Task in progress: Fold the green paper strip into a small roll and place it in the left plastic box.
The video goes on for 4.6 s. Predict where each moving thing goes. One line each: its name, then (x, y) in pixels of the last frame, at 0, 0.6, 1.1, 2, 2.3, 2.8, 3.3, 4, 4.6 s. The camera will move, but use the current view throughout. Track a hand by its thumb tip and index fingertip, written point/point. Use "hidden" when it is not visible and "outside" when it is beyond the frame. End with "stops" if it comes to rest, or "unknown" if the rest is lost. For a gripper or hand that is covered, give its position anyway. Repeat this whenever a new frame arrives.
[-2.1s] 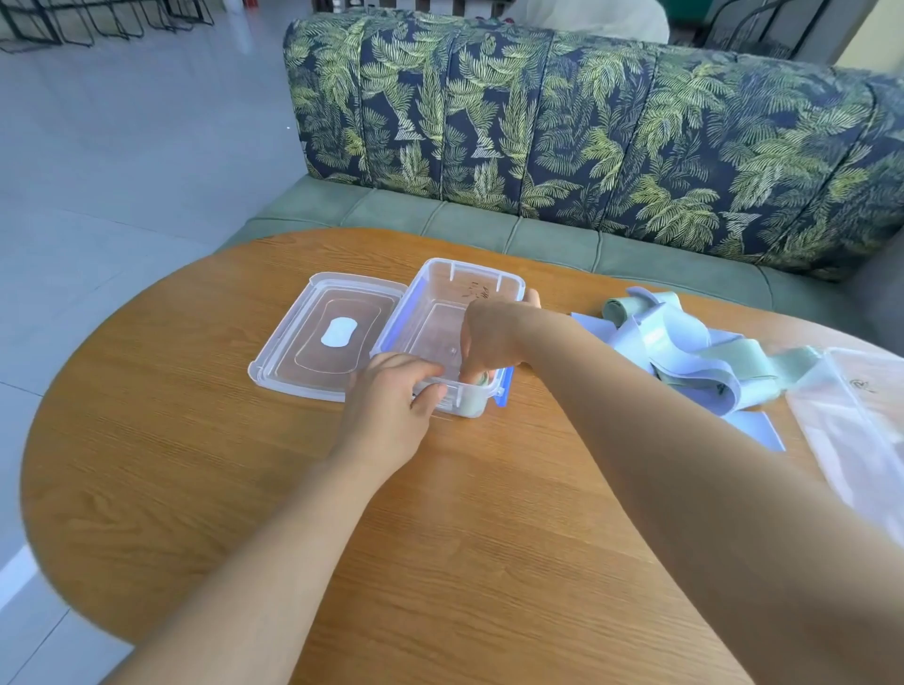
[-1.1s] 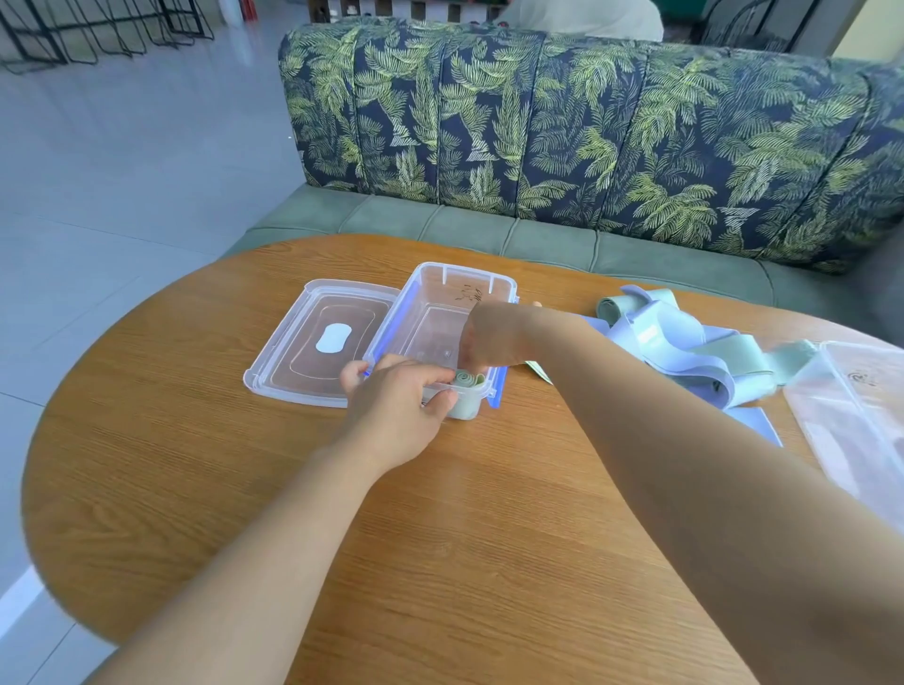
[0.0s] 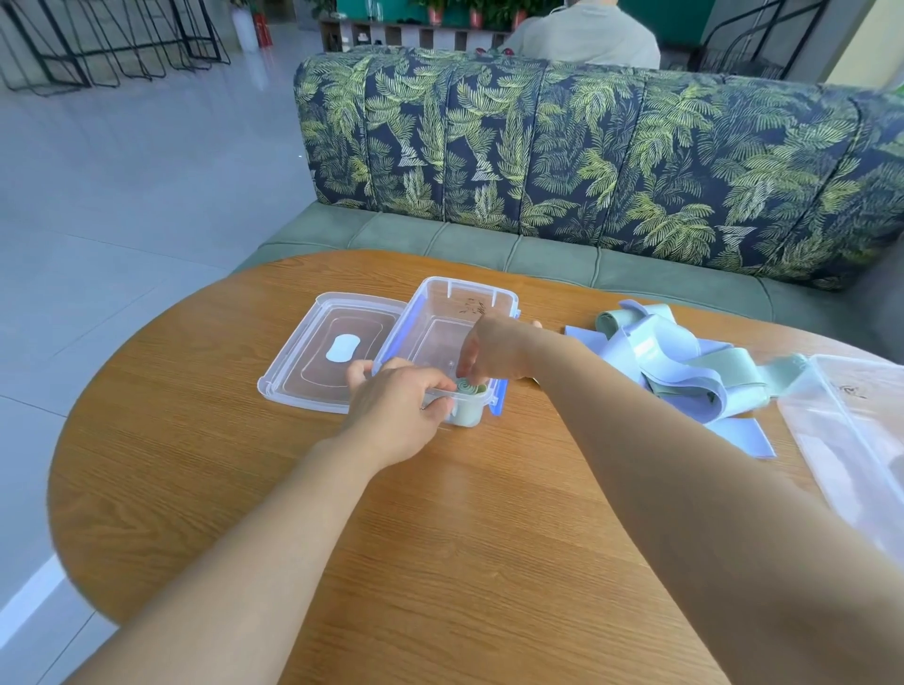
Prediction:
green paper strip with white label: (736, 376) (736, 376) (736, 376) (796, 389) (784, 376) (799, 382) (800, 382) (801, 377) (734, 392)
left hand: (453, 385)/(455, 376) (433, 367)/(451, 359) (543, 481)/(552, 455) (577, 500)/(558, 461) (582, 503)/(568, 448) stops
right hand: (472, 375)/(457, 370) (501, 332)/(476, 335) (646, 500)/(628, 485) (738, 362)/(720, 338) (713, 376)/(698, 361) (728, 376)/(718, 353) (726, 383)/(718, 361) (727, 392)/(727, 361) (755, 349)/(744, 333)

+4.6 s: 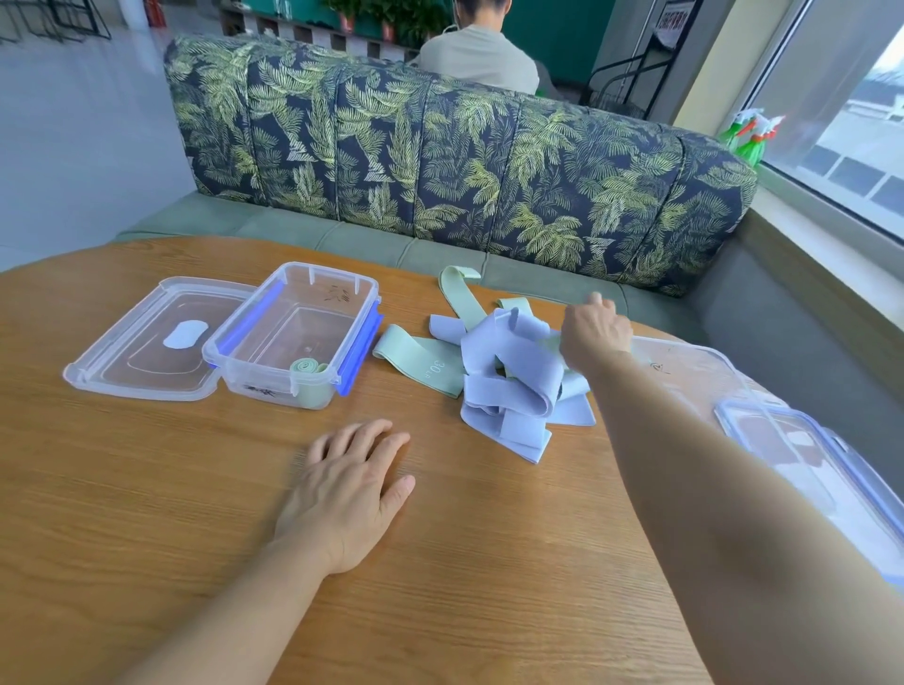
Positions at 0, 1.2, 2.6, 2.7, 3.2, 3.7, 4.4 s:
green paper strip with white label: (568, 370) (522, 345) (473, 333) (476, 317) (490, 275) (455, 425) (427, 507)
left hand: (408, 471)/(409, 426) (485, 348)/(450, 313) (462, 179)/(489, 160) (477, 145)/(507, 128) (513, 128)/(540, 118) (449, 537)/(474, 543) (417, 587)/(431, 580)
right hand: (580, 331)/(574, 318) (570, 210)/(577, 197) (488, 467)/(479, 420) (478, 464)/(467, 419) (489, 409)/(459, 405) (455, 342)/(452, 343) (477, 376)/(466, 369)

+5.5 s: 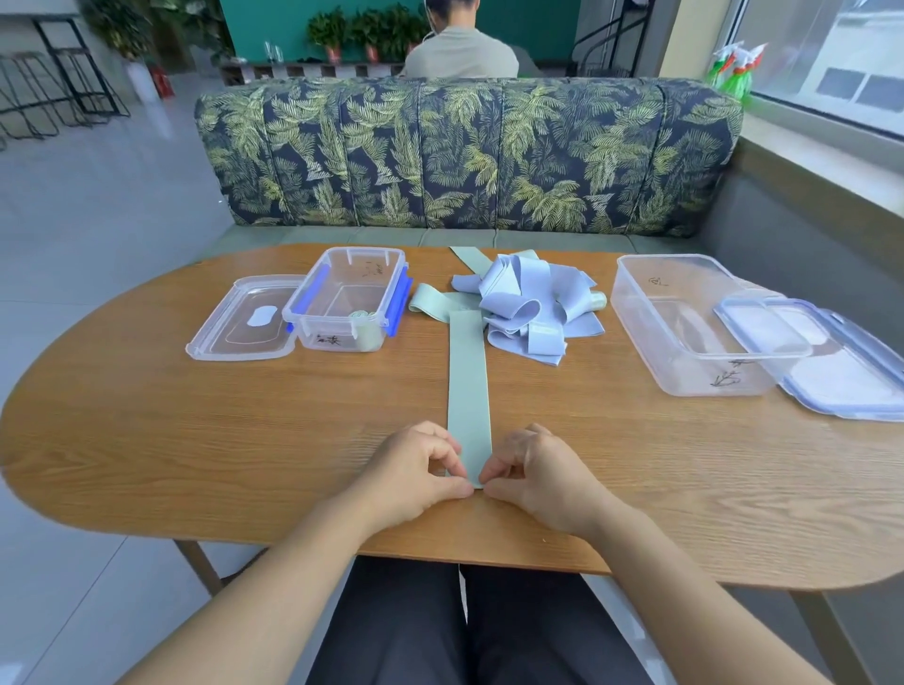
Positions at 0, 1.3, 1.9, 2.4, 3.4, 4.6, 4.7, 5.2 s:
left hand: (475, 487)/(467, 484) (468, 463)/(466, 472) (453, 478)/(452, 488) (458, 475)/(455, 486) (468, 461)/(462, 469) (468, 464)/(459, 468) (469, 464)/(461, 467) (457, 464)/(455, 461)
right hand: (483, 485)/(479, 486) (484, 473)/(494, 471) (484, 473)/(492, 472) (488, 473)/(486, 466) (488, 455)/(479, 465) (497, 438)/(486, 438) (488, 457)/(474, 455) (481, 462)/(475, 471)

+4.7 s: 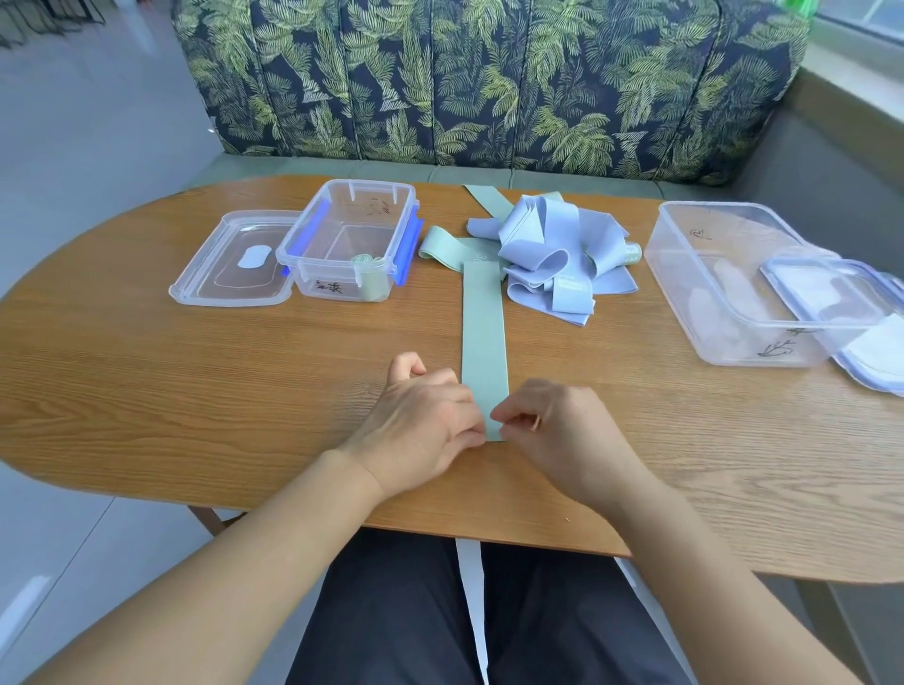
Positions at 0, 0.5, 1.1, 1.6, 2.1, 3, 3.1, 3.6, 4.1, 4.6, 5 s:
left hand: (487, 432)/(477, 435) (474, 432)/(471, 428) (476, 412)/(479, 409) (477, 424)/(481, 413) (480, 416)/(483, 411) (487, 440)/(482, 432) (488, 444)/(483, 433) (485, 430)/(484, 430) (475, 425)/(479, 416) (476, 413)/(476, 410) (473, 403)/(474, 409)
right hand: (509, 427)/(493, 424) (500, 431)/(493, 439) (502, 420)/(502, 434) (501, 421)/(494, 419) (505, 419)/(495, 411) (509, 434)/(499, 430) (508, 431)/(497, 430) (513, 432)/(507, 424) (513, 414)/(506, 415) (513, 405)/(514, 415) (510, 417)/(507, 405)

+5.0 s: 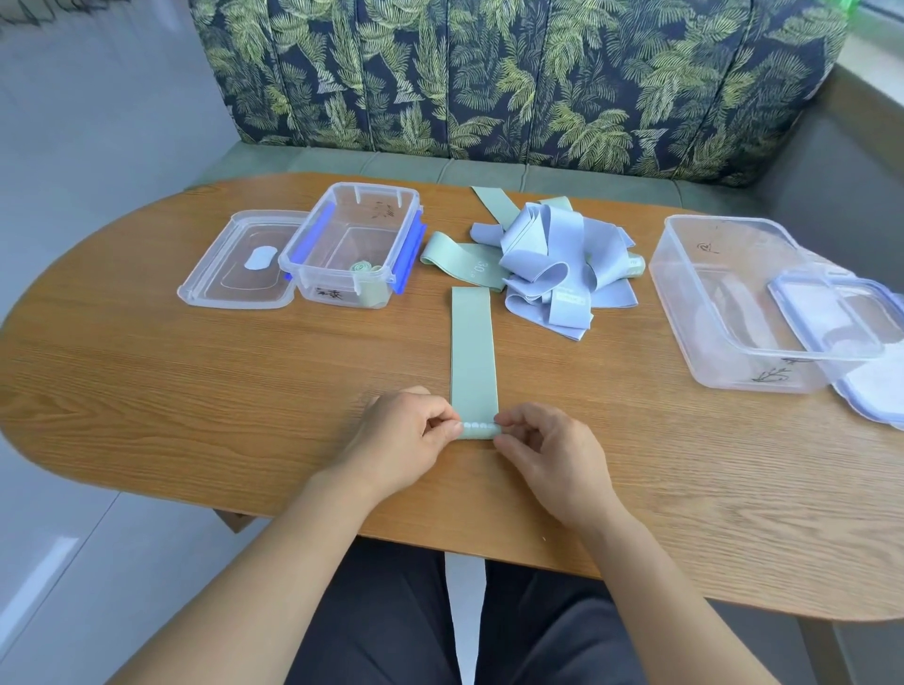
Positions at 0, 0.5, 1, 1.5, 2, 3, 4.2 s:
left hand: (461, 419)/(462, 423) (457, 430)/(464, 415) (460, 412)/(468, 383) (464, 406)/(469, 392) (461, 420)/(467, 411) (463, 418)/(460, 413) (461, 421)/(465, 419)
right hand: (496, 433)/(494, 422) (497, 416)/(493, 416) (503, 401)/(500, 409) (499, 398)/(497, 396) (493, 422)/(493, 422) (492, 418)/(490, 423) (480, 431)/(484, 421)

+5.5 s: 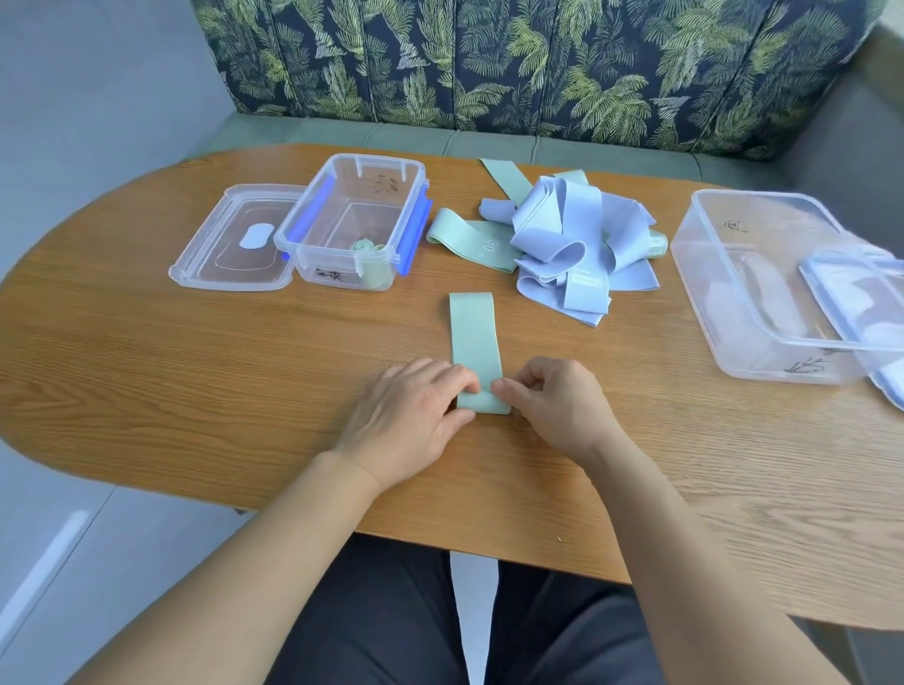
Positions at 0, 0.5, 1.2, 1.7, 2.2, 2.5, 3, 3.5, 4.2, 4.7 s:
green paper strip with white label: (477, 356) (476, 351) (475, 345) (474, 338) (475, 377) (473, 382) (467, 382) (468, 374) (464, 364) (464, 373)
left hand: (473, 410)/(471, 390) (472, 388)/(470, 377) (467, 382)/(475, 357) (464, 362)/(468, 346) (471, 408)/(476, 376) (465, 423)/(452, 358) (453, 424)/(461, 371) (455, 390)/(457, 373) (459, 385)/(448, 361) (462, 395)/(452, 365)
right hand: (494, 380)/(513, 397) (509, 402)/(503, 381) (501, 366)/(490, 358) (496, 363)/(495, 350) (493, 401)/(494, 397) (496, 400)/(498, 392) (495, 398)/(491, 394) (486, 374)/(489, 387) (506, 356)/(497, 385) (490, 389)/(488, 401)

